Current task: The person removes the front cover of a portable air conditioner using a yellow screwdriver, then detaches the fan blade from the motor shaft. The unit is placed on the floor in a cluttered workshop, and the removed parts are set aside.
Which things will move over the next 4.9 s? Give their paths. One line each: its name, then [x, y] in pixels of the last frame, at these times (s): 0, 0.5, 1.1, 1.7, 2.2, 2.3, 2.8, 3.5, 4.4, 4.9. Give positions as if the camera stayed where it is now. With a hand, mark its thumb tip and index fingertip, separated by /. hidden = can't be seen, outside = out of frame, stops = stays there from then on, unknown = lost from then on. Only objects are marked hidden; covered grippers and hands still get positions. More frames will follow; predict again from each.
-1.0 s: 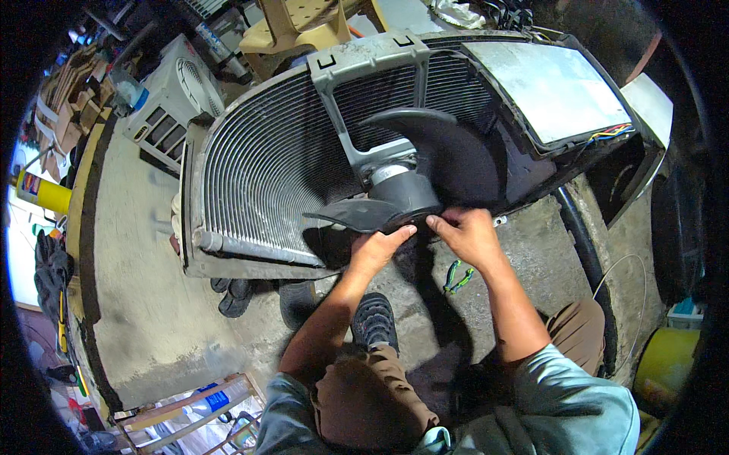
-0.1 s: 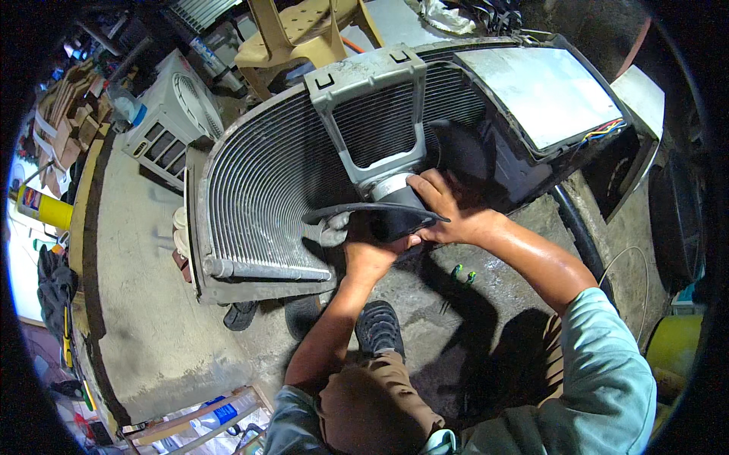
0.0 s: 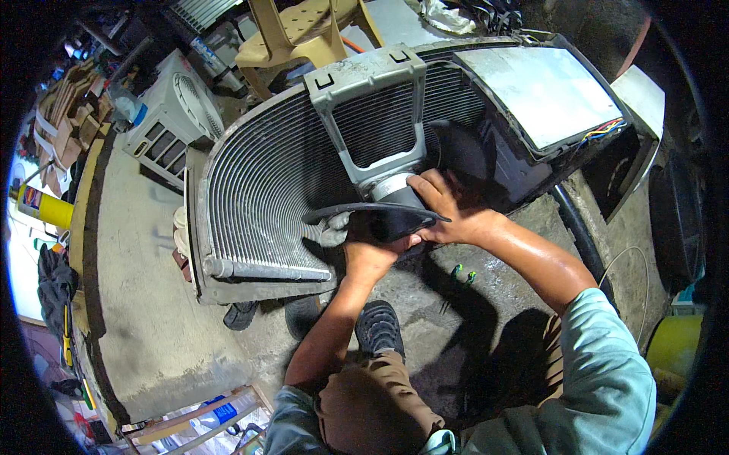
dark grey three-blade fan propeller: [398, 214] [404, 231] [535, 303] [625, 289] [608, 325] [599, 326] [588, 325] [618, 312] stops
left hand: [417, 241]/[390, 213] [420, 259]/[390, 227] [386, 382]/[395, 339] outside/[659, 364] unknown
right hand: [424, 229]/[413, 177] [428, 255]/[420, 193] [550, 301]/[549, 269] [648, 299]/[663, 273] [617, 330]/[608, 335] [608, 331]/[597, 335] [596, 332]/[580, 340] [425, 289]/[427, 284] [521, 215]/[517, 174] [534, 122]/[529, 78]

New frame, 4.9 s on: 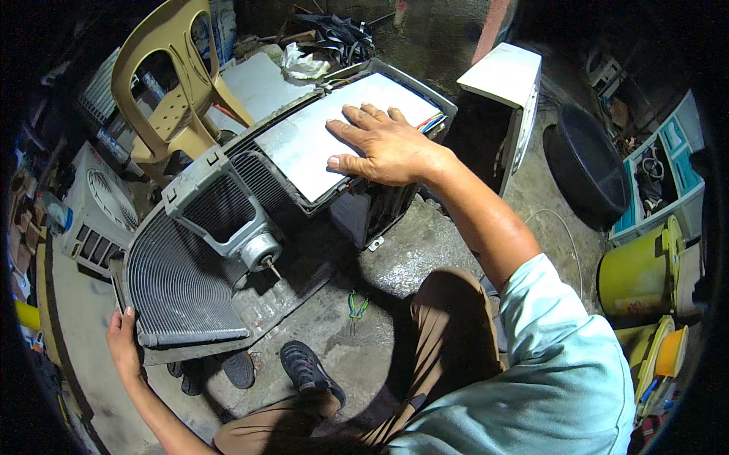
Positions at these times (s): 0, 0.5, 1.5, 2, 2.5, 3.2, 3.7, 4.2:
open air conditioner unit with exposed coil and motor: [279, 222] [283, 217] hidden hidden [287, 211] [303, 212] stops
right hand: [335, 164]/[336, 122] [317, 172]/[320, 142] [351, 367]/[349, 354] [377, 305]/[364, 298] [397, 195]/[396, 193] [400, 190]/[396, 183] [395, 201]/[398, 189] [397, 200]/[404, 193]

